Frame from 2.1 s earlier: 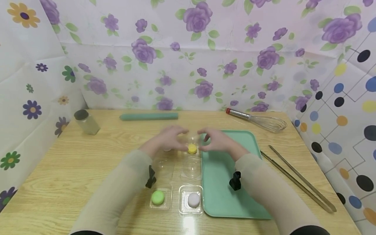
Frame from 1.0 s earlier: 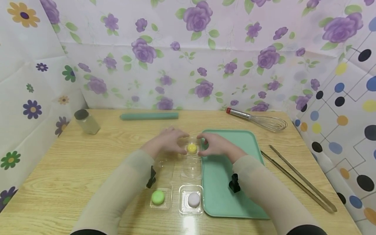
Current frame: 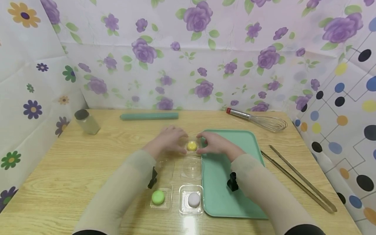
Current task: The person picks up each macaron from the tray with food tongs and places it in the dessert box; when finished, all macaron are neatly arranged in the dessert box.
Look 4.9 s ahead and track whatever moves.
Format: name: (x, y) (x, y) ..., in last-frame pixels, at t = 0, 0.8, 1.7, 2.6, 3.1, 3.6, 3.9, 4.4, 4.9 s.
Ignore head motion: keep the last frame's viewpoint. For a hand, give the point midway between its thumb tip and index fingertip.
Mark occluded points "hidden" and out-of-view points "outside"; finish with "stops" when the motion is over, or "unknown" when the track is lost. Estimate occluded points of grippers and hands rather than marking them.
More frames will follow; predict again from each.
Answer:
clear plastic box lid: (191, 170) (191, 170) (191, 170) (191, 169) (192, 163) (192, 162) (191, 162) stops
left hand: (186, 143) (186, 141) (180, 162) (185, 166) (186, 160) (186, 160) (185, 159) (184, 157) (186, 156)
right hand: (194, 143) (196, 141) (201, 163) (198, 167) (197, 161) (198, 160) (197, 159) (197, 151) (196, 152)

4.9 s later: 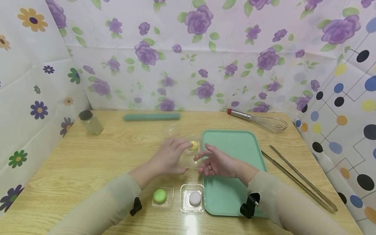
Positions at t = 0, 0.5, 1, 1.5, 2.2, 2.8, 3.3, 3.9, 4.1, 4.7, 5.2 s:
clear plastic box lid: (192, 159) (193, 160) (194, 162) (193, 169) (193, 194) (193, 198) (193, 193) stops
left hand: (187, 156) (190, 158) (190, 161) (188, 169) (186, 192) (187, 195) (187, 190) (185, 190) (185, 190) (184, 191) (185, 188)
right hand: (197, 152) (197, 154) (197, 160) (197, 168) (197, 193) (196, 196) (195, 190) stops

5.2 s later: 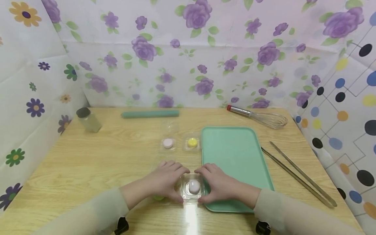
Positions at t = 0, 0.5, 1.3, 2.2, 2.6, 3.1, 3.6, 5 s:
left hand: (184, 185) (185, 184) (184, 184) (185, 184) (178, 177) (161, 164) (151, 158) (159, 157)
right hand: (194, 184) (193, 185) (193, 185) (195, 185) (192, 175) (179, 163) (172, 160) (172, 156)

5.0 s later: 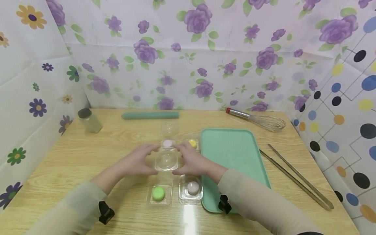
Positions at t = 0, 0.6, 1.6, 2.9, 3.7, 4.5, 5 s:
clear plastic box lid: (166, 160) (166, 160) (166, 158) (166, 162) (163, 178) (159, 192) (158, 188)
left hand: (159, 157) (159, 160) (159, 156) (160, 160) (156, 177) (153, 190) (154, 186)
right hand: (171, 157) (171, 158) (170, 148) (169, 158) (167, 177) (165, 190) (163, 185)

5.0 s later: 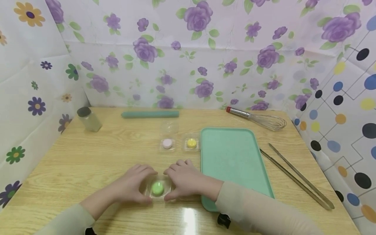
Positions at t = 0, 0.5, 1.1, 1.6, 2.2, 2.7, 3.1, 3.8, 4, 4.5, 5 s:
left hand: (154, 185) (155, 180) (154, 179) (152, 175) (156, 142) (158, 131) (160, 129) (163, 126) (163, 125) (162, 126) (165, 130)
right hand: (163, 184) (164, 181) (164, 179) (170, 164) (174, 142) (175, 131) (174, 128) (173, 127) (174, 125) (177, 131) (177, 136)

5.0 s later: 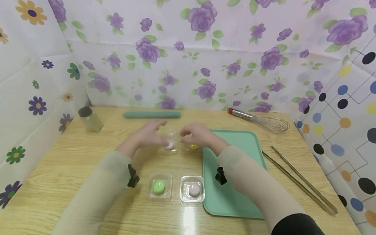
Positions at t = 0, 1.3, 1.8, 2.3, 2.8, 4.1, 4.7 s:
clear plastic box lid: (173, 134) (172, 134) (174, 135) (173, 132) (172, 136) (169, 143) (169, 143)
left hand: (167, 131) (167, 131) (171, 132) (170, 130) (168, 133) (164, 141) (163, 142)
right hand: (179, 138) (179, 124) (180, 127) (177, 128) (175, 134) (172, 142) (171, 144)

